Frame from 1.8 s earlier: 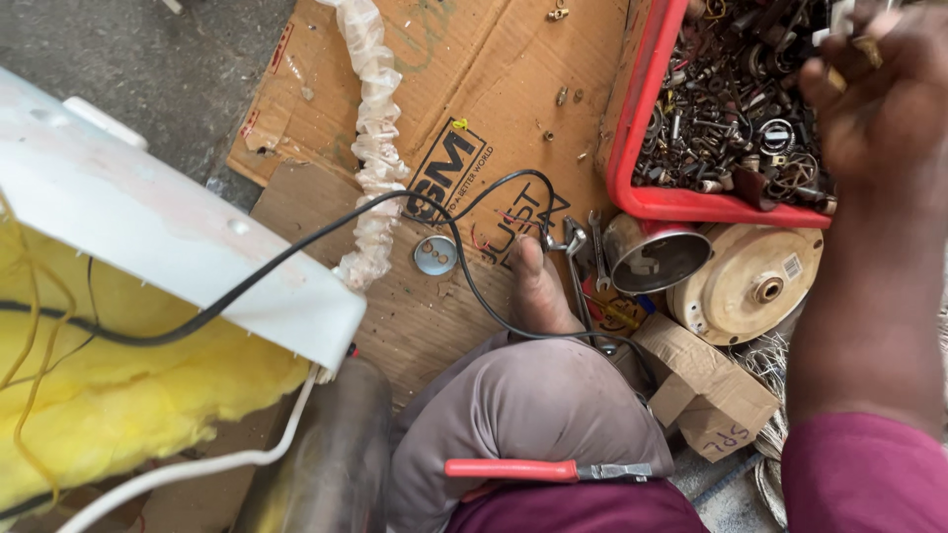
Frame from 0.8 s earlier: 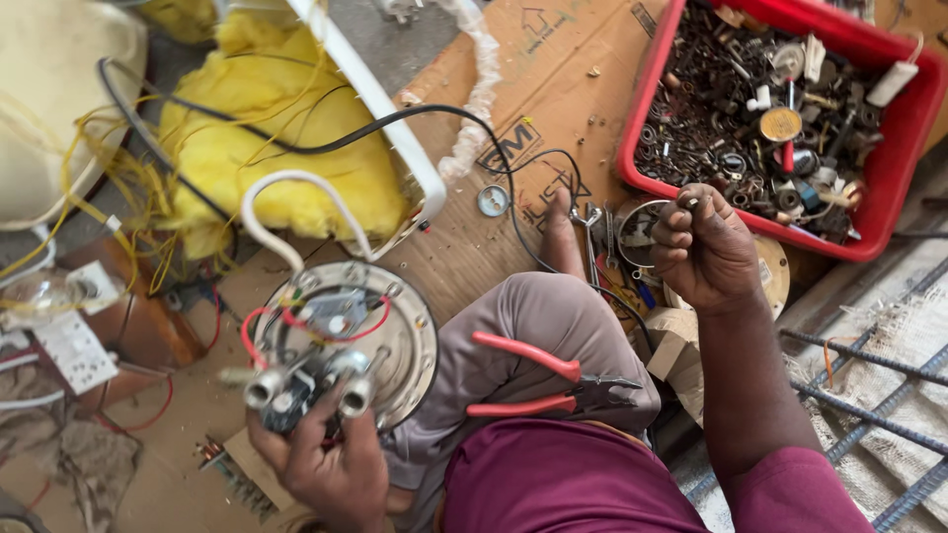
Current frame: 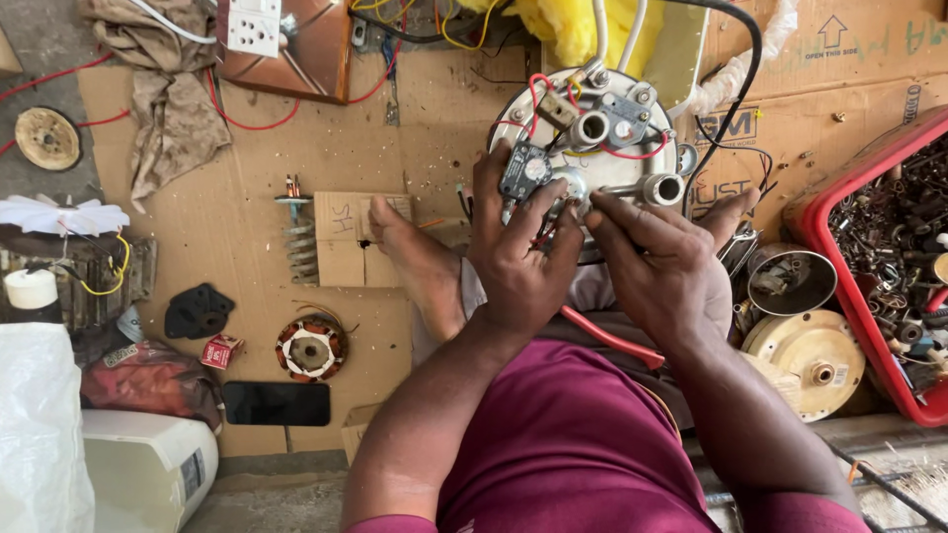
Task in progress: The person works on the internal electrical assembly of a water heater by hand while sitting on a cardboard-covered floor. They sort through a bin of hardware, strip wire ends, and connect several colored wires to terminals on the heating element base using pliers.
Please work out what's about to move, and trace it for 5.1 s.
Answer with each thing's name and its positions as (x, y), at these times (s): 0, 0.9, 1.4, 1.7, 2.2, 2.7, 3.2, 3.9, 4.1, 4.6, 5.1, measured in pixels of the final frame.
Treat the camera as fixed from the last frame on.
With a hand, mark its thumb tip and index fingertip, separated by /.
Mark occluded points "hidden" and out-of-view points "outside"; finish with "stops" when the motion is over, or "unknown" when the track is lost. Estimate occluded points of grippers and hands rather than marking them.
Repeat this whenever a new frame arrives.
steel water heater tank with wired heating element base: (582, 160) (584, 147) (589, 154) (606, 154) (614, 172) (611, 167) (612, 170) (621, 163) (625, 169) (629, 166) (623, 157)
left hand: (568, 212)/(560, 180) (561, 215)/(564, 174) (569, 216)/(569, 177) (579, 211)/(578, 176) (574, 222)/(578, 192) (582, 220)/(581, 192) (582, 218)/(581, 193) (589, 215)/(593, 193) (592, 221)/(594, 198) (586, 220)/(588, 194) (581, 215)/(574, 191)
right hand: (593, 225)/(596, 196) (586, 206)/(596, 185) (584, 204)/(588, 178) (590, 197)/(599, 186) (591, 204)/(600, 211) (586, 200)/(601, 212) (598, 212)/(602, 200) (588, 195)/(607, 206) (592, 205)/(612, 199) (597, 213)/(614, 202) (605, 210)/(615, 201)

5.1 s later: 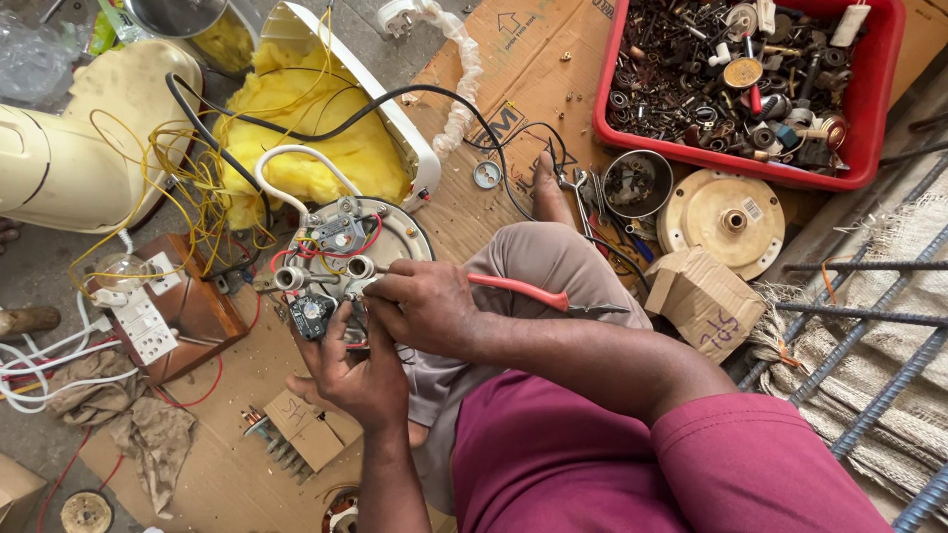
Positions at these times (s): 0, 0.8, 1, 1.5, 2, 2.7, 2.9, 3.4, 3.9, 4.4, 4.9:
right hand: (370, 306)/(372, 296) (371, 304)/(367, 293) (374, 303)/(368, 291) (388, 288)/(387, 278) (371, 296)/(375, 288) (369, 306)/(367, 295) (363, 305)/(371, 299) (367, 305)/(364, 295) (364, 306)/(375, 296) (366, 304)/(377, 299) (366, 315)/(368, 308)

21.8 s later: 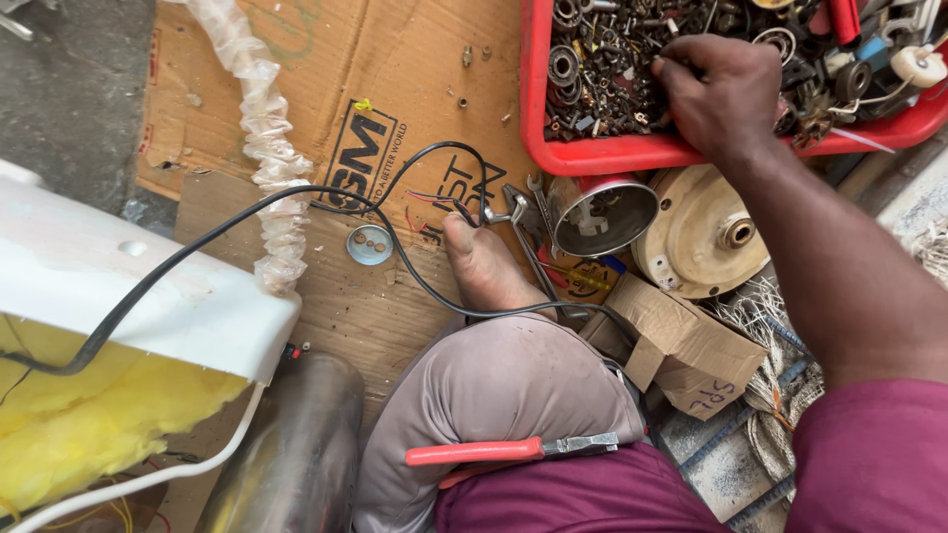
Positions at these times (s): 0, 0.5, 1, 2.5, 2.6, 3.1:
small dark screw: hidden (604, 160) (583, 235) (389, 528) (393, 526) outside
right hand: (667, 60)/(663, 50) (637, 157)/(621, 132) (603, 246)/(594, 221) (409, 532)/outside (415, 526)/(402, 531) outside

